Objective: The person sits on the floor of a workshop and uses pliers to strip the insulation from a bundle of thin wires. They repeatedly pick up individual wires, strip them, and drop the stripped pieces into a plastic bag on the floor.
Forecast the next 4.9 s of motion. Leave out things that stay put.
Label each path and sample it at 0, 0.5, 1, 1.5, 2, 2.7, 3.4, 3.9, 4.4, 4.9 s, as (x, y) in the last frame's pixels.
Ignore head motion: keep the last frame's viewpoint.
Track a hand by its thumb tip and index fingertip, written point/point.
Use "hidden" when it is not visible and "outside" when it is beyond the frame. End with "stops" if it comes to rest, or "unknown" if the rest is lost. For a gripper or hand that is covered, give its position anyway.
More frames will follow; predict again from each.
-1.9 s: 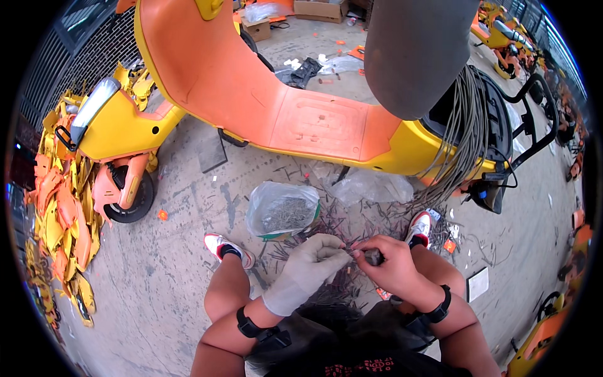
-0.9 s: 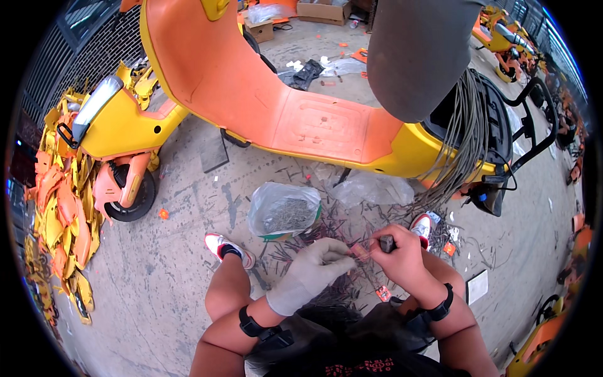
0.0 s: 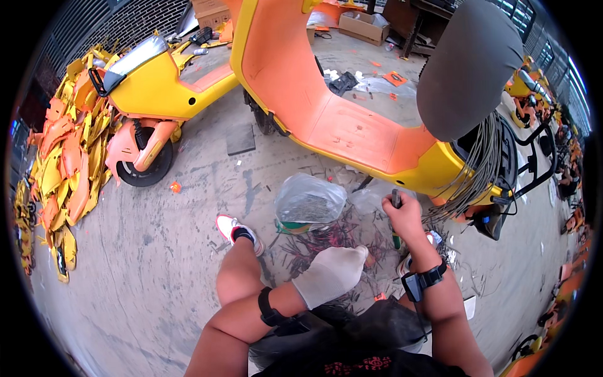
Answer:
small dark-handled knife: (396, 199) (346, 195) (332, 194) (331, 197) (331, 201) (408, 236) (392, 259) (389, 257) (394, 246) (412, 247)
left hand: (362, 262)/(360, 255) (341, 263)/(338, 249) (346, 255)/(340, 244) (327, 241)/(320, 234) (336, 231)/(329, 228) (377, 242)/(378, 246) (373, 257)/(372, 261) (373, 256)/(373, 260) (376, 258)/(373, 262) (366, 238)/(372, 243)
right hand: (385, 200)/(388, 202) (339, 200)/(345, 200) (327, 199)/(336, 199) (324, 208)/(327, 203) (328, 209)/(332, 201) (386, 241)/(385, 219) (374, 261)/(371, 251) (369, 261)/(368, 248) (378, 242)/(375, 236) (391, 244)/(396, 218)

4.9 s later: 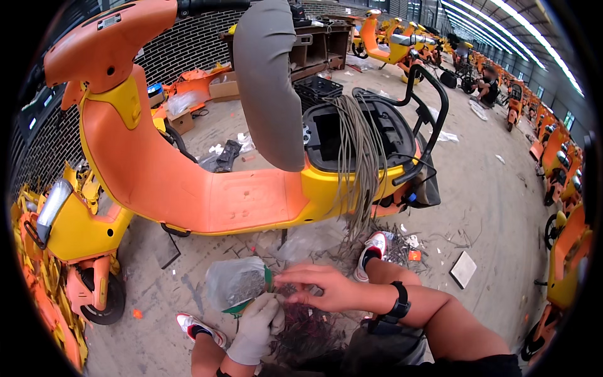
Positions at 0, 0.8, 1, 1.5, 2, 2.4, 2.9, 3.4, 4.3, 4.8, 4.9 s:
small dark-handled knife: (315, 291) (313, 300) (312, 303) (311, 308) (310, 306) (311, 305) (313, 305) (314, 299) (312, 312) stops
left hand: (274, 301)/(284, 302) (290, 319)/(303, 321) (290, 323)/(302, 327) (297, 322)/(303, 321) (297, 320)/(292, 314) (297, 322)/(293, 318) (297, 323)/(293, 318) (295, 319)/(297, 316) (287, 331)/(288, 324) stops
right hand: (292, 299)/(277, 276) (317, 315)/(288, 312) (315, 317)/(292, 314) (301, 318)/(300, 310) (295, 316)/(297, 310) (298, 315)/(300, 308) (298, 313)/(299, 307) (300, 309)/(300, 303) (298, 320)/(297, 313) (300, 318)/(300, 311) (302, 319)/(301, 311)

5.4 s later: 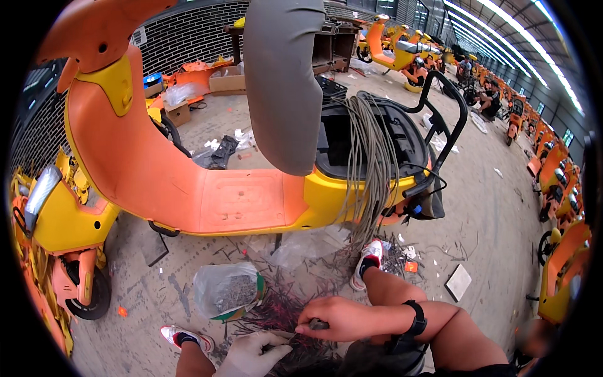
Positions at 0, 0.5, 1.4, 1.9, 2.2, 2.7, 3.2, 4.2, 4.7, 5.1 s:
small dark-handled knife: (318, 324) (318, 322) (308, 317) (317, 322) (318, 318) (323, 315) (324, 312) (323, 306) (321, 307) (318, 308)
short thin wire: (291, 335) (293, 337) (284, 333) (294, 335) (295, 333) (298, 330) (297, 330) (297, 324) (295, 325) (293, 328)
right hand: (301, 332)/(302, 325) (299, 330)/(299, 321) (292, 327)/(294, 319) (301, 330)/(301, 322) (302, 328)/(304, 320) (305, 326)/(305, 317) (305, 323)/(307, 315) (306, 317)/(305, 308) stops

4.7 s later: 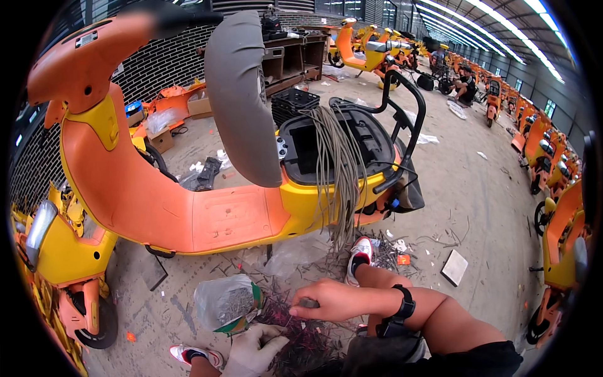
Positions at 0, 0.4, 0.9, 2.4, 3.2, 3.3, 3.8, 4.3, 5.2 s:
small dark-handled knife: (308, 303) (306, 305) (307, 304) (310, 300) (310, 256) (308, 256) (318, 277) (283, 283) (323, 283)
short thin wire: (286, 322) (285, 326) (287, 324) (285, 320) (275, 312) (271, 313) (276, 314) (269, 314) (304, 305)
left hand: (283, 341)/(281, 331) (281, 341)/(280, 331) (282, 341)/(276, 339) (279, 337)/(271, 335) (261, 316)/(270, 315) (256, 311)/(266, 308) (257, 315)/(273, 317) (263, 324)/(277, 329) (306, 322)/(303, 324)
right hand: (294, 314)/(296, 307) (293, 314)/(295, 307) (293, 314)/(295, 306) (294, 309)/(296, 303) (296, 259)/(298, 269) (295, 257)/(296, 266) (298, 280)/(288, 279) (264, 288)/(260, 296) (308, 287)/(311, 287)

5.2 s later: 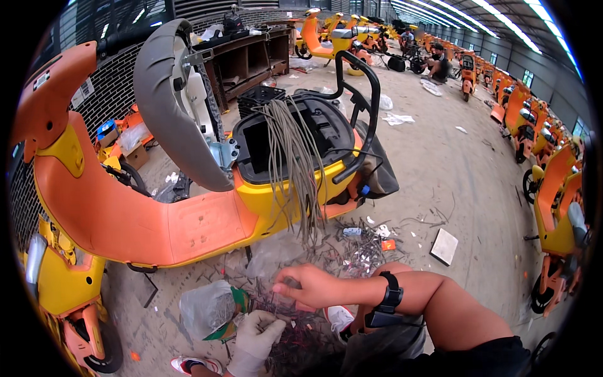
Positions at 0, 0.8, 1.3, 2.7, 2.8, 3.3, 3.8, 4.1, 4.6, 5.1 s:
green and yellow pliers: hidden hidden hidden (249, 287) (250, 288) (257, 299) (271, 310) (273, 311) (273, 309) (256, 315)
short thin wire: (276, 306) (283, 320) (270, 315) hidden hidden (198, 315) (233, 315) (236, 316) (235, 316) (227, 317)
left hand: (281, 324)/(279, 326) (282, 329)/(285, 324) (270, 327)/(270, 327) (222, 311)/(231, 310) (221, 313)/(230, 310) (198, 319)/(206, 316) (232, 321)/(237, 320) (234, 322)/(240, 323) (235, 321)/(240, 323) (235, 324)/(242, 329)
right hand: (276, 289)/(281, 287) (279, 292)/(286, 286) (272, 291)/(278, 285) (244, 319)/(223, 294) (255, 320)/(222, 290) (272, 324)/(233, 302) (285, 332)/(258, 318) (283, 328)/(254, 309) (282, 327)/(257, 315) (264, 331)/(257, 319)

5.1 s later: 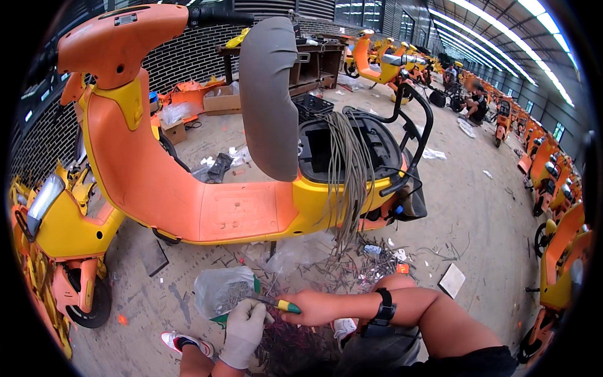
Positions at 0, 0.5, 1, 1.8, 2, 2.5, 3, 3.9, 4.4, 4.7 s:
green and yellow pliers: (279, 303) (279, 305) (282, 309) (291, 302) (292, 303) (297, 312) (305, 298) (273, 288) (262, 280) (249, 265)
short thin wire: (254, 299) (259, 301) (259, 305) (268, 298) (265, 297) hidden hidden hidden hidden hidden
left hand: (262, 306)/(265, 313) (263, 309)/(269, 318) (266, 312)/(271, 325) (264, 304)/(269, 307) (264, 300)/(261, 295) (250, 289)/(244, 291) (218, 285)/(211, 290) (242, 286)/(240, 291) (241, 311)/(246, 312) (232, 317)/(234, 314)
right hand: (287, 318)/(281, 307) (281, 319)/(286, 310) (287, 321)/(288, 312) (292, 313)/(293, 303) (302, 310)/(295, 296) (314, 316)/(299, 303) (322, 305)/(312, 294) (294, 302)/(285, 289) (271, 294)/(266, 280) (257, 282)/(255, 267)

